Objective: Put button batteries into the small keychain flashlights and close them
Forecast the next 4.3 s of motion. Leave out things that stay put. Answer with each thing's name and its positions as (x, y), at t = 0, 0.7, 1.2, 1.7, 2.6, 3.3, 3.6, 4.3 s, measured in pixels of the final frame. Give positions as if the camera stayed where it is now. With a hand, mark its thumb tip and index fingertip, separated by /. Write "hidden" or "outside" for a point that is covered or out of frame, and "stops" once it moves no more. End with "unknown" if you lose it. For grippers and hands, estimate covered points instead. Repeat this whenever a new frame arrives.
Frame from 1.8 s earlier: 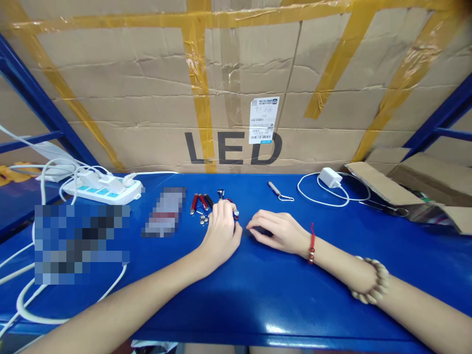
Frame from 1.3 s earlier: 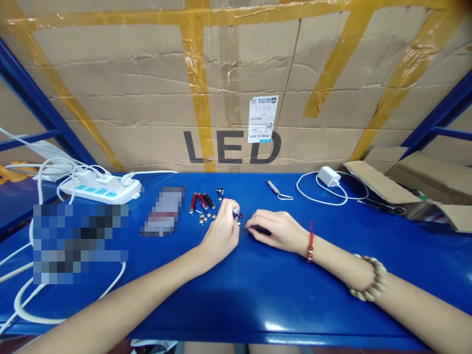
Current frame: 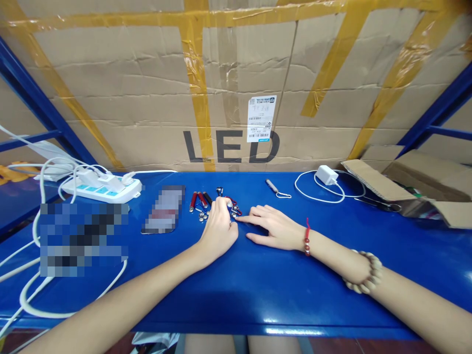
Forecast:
blue keychain flashlight: hidden (233, 209) (228, 210) (229, 212) (234, 219) (240, 226) stops
silver button battery: (235, 218) (236, 217) (239, 217) (240, 219) (246, 223) stops
left hand: (226, 223)/(234, 208) (229, 221)/(237, 210) (233, 216)/(234, 207) (232, 213)/(235, 215) (235, 220)/(237, 224) (246, 229)/(247, 230) stops
right hand: (247, 235)/(236, 219) (248, 233)/(237, 219) (247, 233)/(236, 218) (247, 231)/(236, 215) (249, 227)/(246, 224) (253, 226)/(248, 224) (252, 226)/(249, 225) (250, 232)/(247, 229)

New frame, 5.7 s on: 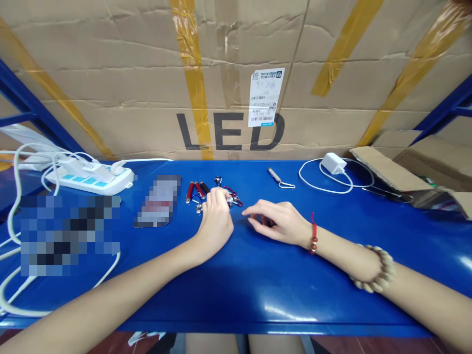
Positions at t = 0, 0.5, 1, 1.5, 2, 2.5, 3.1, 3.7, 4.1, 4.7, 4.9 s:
blue keychain flashlight: hidden hidden hidden (219, 196) (214, 195) (216, 196) (222, 199) (230, 208) (231, 208) (240, 214) (239, 215)
silver button battery: hidden hidden hidden hidden (225, 213) (227, 214) (234, 220) (242, 218) (244, 210) stops
left hand: (219, 212)/(231, 201) (222, 213)/(229, 197) (231, 213)/(232, 202) (226, 205)/(223, 191) (217, 199)/(215, 189) (219, 198)/(217, 189) (229, 202)/(230, 196) (234, 209)/(236, 210) (234, 208)/(236, 212) (242, 216)/(247, 219) (242, 216)/(249, 219)
right hand: (251, 221)/(243, 216) (251, 221)/(244, 218) (252, 220)/(244, 218) (251, 220)/(244, 220) (248, 230)/(235, 218) (243, 249)/(223, 220) (243, 227)/(233, 222) (244, 221)/(242, 218) (247, 212)/(244, 211) (251, 216)/(245, 212) (251, 218)/(245, 214)

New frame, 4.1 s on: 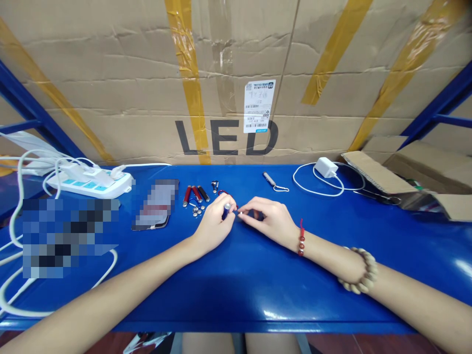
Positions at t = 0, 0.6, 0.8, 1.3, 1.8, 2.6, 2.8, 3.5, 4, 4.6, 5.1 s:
blue keychain flashlight: (226, 211) (235, 217) (234, 218) (234, 218) (222, 208) (220, 205) (222, 206) (224, 208) (224, 210) (226, 213) (229, 215)
small flashlight end cap: hidden hidden hidden hidden hidden hidden hidden (232, 207) (238, 207) (241, 210) (242, 211)
left hand: (229, 211)/(230, 214) (236, 219)/(242, 221) (237, 219)/(243, 222) (237, 219)/(241, 222) (225, 207)/(228, 208) (222, 208)/(223, 199) (225, 208)/(228, 202) (231, 208)/(230, 208) (236, 207)/(231, 211) (239, 211)/(230, 215) (238, 215)/(234, 218)

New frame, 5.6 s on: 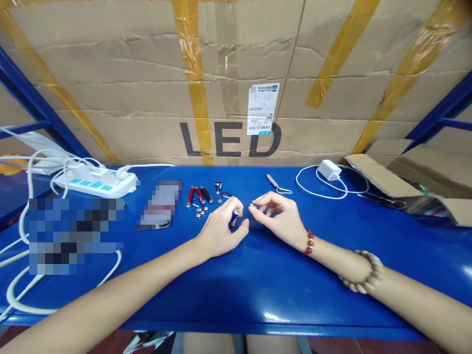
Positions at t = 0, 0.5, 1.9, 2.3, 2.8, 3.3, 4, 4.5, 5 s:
blue keychain flashlight: (234, 216) (235, 215) (238, 209) (236, 211) (241, 216) (238, 212) (239, 216) (242, 221) (243, 221)
small flashlight end cap: (251, 206) (250, 204) (249, 206) (249, 209) (250, 215) (249, 210) (250, 214) (252, 220) (253, 220)
left hand: (245, 221)/(240, 219) (244, 213)/(241, 221) (244, 210)/(249, 208) (245, 212)/(251, 210) (245, 217)/(252, 215) (244, 212)/(252, 210) (246, 215)/(248, 221) (248, 222)/(247, 228) (248, 223)/(250, 225)
right hand: (251, 209)/(254, 206) (249, 208)/(252, 206) (251, 207)/(251, 209) (249, 211)/(257, 215) (248, 219)/(258, 224) (249, 212)/(252, 217) (251, 216)/(254, 218) (250, 226)/(261, 228) (250, 226)/(266, 227)

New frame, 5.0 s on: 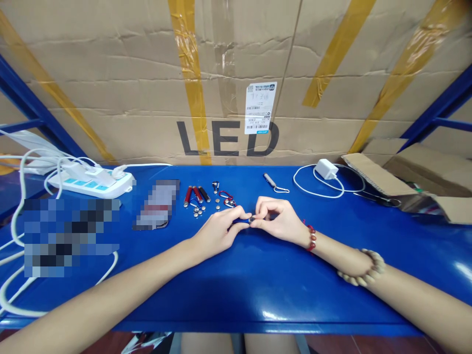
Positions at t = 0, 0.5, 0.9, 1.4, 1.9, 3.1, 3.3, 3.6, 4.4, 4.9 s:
blue keychain flashlight: (240, 220) (240, 218) (239, 215) (237, 209) (239, 214) (239, 216) (239, 215) stops
small flashlight end cap: (251, 219) (249, 217) (247, 212) (245, 206) (248, 212) (249, 214) (247, 214) (248, 212) stops
left hand: (246, 222)/(247, 224) (247, 219)/(246, 222) (246, 216)/(255, 210) (241, 211)/(247, 211) (244, 214)/(245, 223) (244, 217)/(247, 216) (244, 215)/(251, 205) (244, 214)/(251, 210) stops
right hand: (247, 225)/(264, 226) (247, 216)/(263, 220) (247, 214)/(262, 217) (248, 208)/(246, 207) (248, 215)/(252, 218) (248, 218)/(258, 221) (246, 218)/(259, 222) (245, 215)/(257, 220) (248, 211)/(251, 215) (249, 211)/(253, 216)

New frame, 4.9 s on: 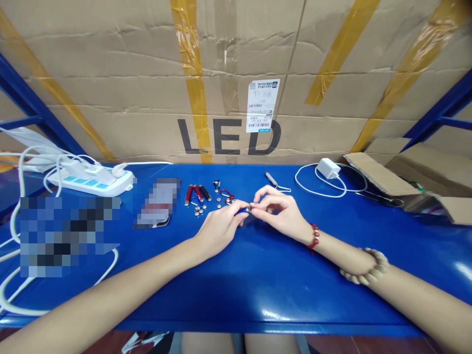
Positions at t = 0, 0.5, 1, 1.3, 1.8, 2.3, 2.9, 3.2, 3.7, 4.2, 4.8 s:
blue keychain flashlight: (240, 210) (241, 215) (241, 220) (242, 220) (242, 217) (242, 217) (242, 217) (241, 215) (241, 214) (241, 213) (239, 208)
small flashlight end cap: (249, 208) (250, 213) (252, 219) (252, 219) (251, 216) (251, 215) (251, 215) (250, 214) (250, 212) (250, 211) (246, 206)
left hand: (245, 212)/(251, 212) (246, 217)/(245, 217) (247, 222)/(247, 224) (246, 222)/(246, 225) (247, 220)/(255, 214) (247, 219)/(256, 213) (247, 219)/(250, 218) (247, 217)/(251, 215) (248, 215)/(251, 214) (248, 215)/(253, 213) (243, 210)/(249, 207)
right hand: (251, 211)/(255, 215) (251, 215)/(257, 218) (251, 224)/(262, 227) (250, 222)/(263, 227) (249, 218)/(260, 225) (249, 218)/(260, 224) (248, 217)/(261, 223) (248, 217)/(261, 221) (248, 214)/(259, 218) (248, 213)/(259, 217) (248, 208)/(252, 203)

